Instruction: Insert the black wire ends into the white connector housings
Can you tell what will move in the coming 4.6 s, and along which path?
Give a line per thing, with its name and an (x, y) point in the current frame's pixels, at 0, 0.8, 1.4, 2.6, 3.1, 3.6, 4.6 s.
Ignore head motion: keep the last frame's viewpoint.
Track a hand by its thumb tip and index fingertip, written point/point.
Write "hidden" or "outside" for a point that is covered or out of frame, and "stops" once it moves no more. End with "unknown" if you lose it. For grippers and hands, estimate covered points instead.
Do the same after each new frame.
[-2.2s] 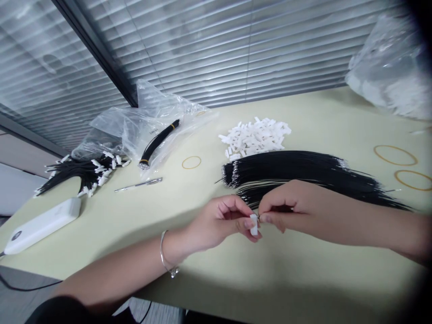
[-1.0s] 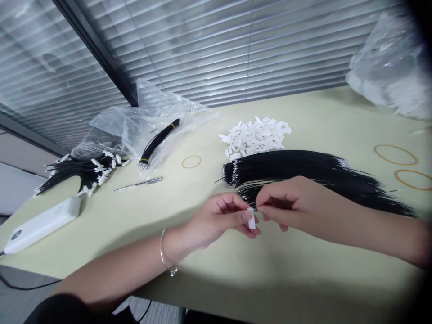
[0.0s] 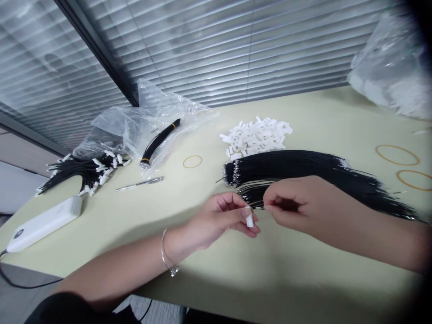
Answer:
right hand: (270, 210)/(278, 221) (261, 210)/(274, 220) (261, 212)/(272, 219) (263, 210)/(272, 219) (262, 209)/(269, 220) (263, 212)/(270, 220) (262, 211)/(266, 222)

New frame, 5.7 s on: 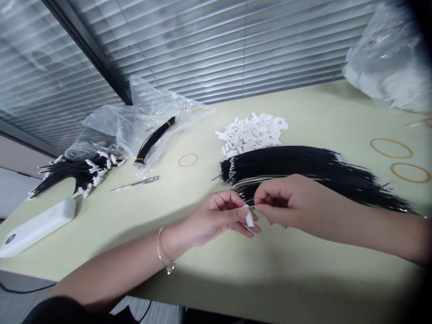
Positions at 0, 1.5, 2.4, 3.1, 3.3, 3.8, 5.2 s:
white connector housing: (249, 217) (250, 220) (250, 224) (259, 245) (262, 251) (256, 240) (249, 221)
thin black wire: (275, 202) (275, 207) (275, 211) (289, 233) (299, 235) (289, 228) hidden
thin black wire: hidden hidden hidden hidden hidden (267, 178) (281, 213)
left hand: (252, 211)/(244, 213) (254, 216)/(246, 217) (254, 222)/(246, 220) (265, 253)/(255, 243) (266, 264)/(258, 251) (261, 241)/(252, 233) (251, 218)/(246, 217)
right hand: (258, 212)/(263, 219) (255, 213)/(269, 227) (256, 215)/(265, 234) (252, 207)/(262, 217) (247, 185)/(248, 189) (254, 177)/(254, 183) (269, 210)/(275, 231)

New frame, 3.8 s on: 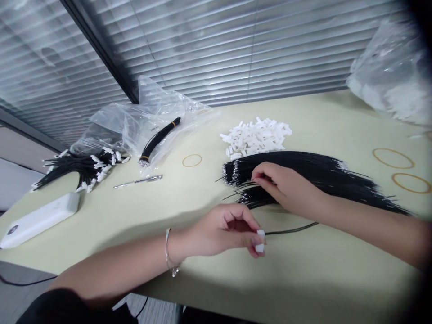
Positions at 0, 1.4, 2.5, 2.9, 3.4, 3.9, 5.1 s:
white connector housing: (261, 240) (253, 222) (275, 273) stops
thin black wire: (271, 181) (285, 216) hidden hidden hidden hidden hidden
left hand: (266, 241)/(255, 234) (256, 219)/(250, 218) (278, 288)/(271, 278) (274, 288)/(272, 282) stops
right hand: (258, 179)/(258, 185) (273, 212)/(279, 233) (258, 201)/(258, 201) (262, 189)/(261, 195) (259, 190)/(255, 197) (256, 191)/(252, 192) (258, 181)/(257, 188)

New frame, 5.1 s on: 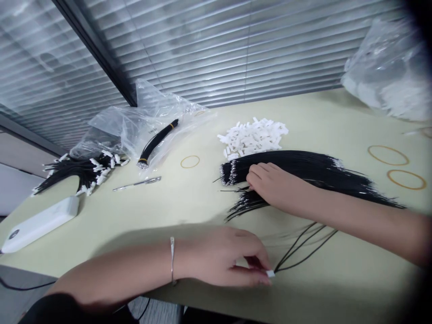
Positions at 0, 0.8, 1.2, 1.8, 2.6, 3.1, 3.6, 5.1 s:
white connector housing: (271, 274) (260, 250) (241, 204) stops
thin black wire: (260, 188) (274, 172) (282, 206) (275, 205) (275, 205) (271, 207) stops
left hand: (270, 286)/(267, 278) (264, 251)/(254, 242) (242, 201)/(237, 202) (241, 199)/(239, 200) (242, 198)/(240, 201) (243, 199)/(239, 201) (246, 206)/(246, 200) (248, 209)/(245, 204)
right hand: (255, 181)/(255, 188) (258, 167)/(254, 173) (266, 202)/(277, 217) (261, 206)/(268, 218) (261, 208)/(270, 220) (259, 207)/(265, 220) (252, 207)/(260, 218) (254, 211)/(253, 220)

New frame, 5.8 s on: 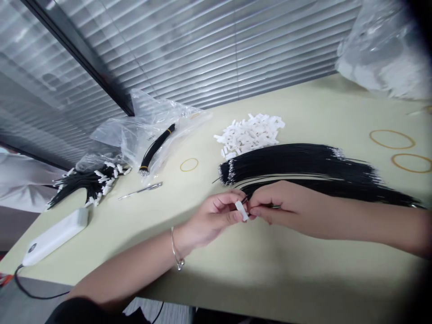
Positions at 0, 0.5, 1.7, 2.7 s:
white connector housing: (242, 211) (260, 235) (245, 204) (246, 206)
thin black wire: (269, 207) (313, 211) hidden hidden
left hand: (250, 217)/(248, 214) (271, 249)/(261, 240) (252, 206)/(250, 202) (254, 209)/(252, 203)
right hand: (254, 211)/(265, 225) (263, 190)/(271, 199) (265, 208)/(267, 219) (262, 205)/(275, 220)

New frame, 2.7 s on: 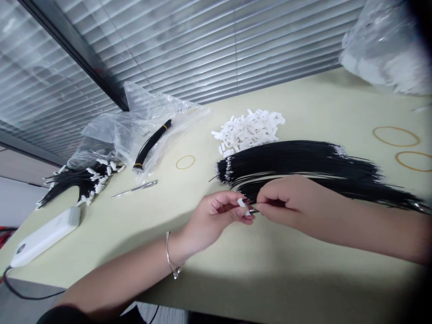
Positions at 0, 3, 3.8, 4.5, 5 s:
white connector housing: (244, 207) (270, 253) (268, 241) (265, 239) (264, 238)
left hand: (252, 211)/(250, 204) (292, 286)/(277, 259) (285, 267)/(274, 231) (284, 263)/(273, 232) (283, 268)/(274, 232)

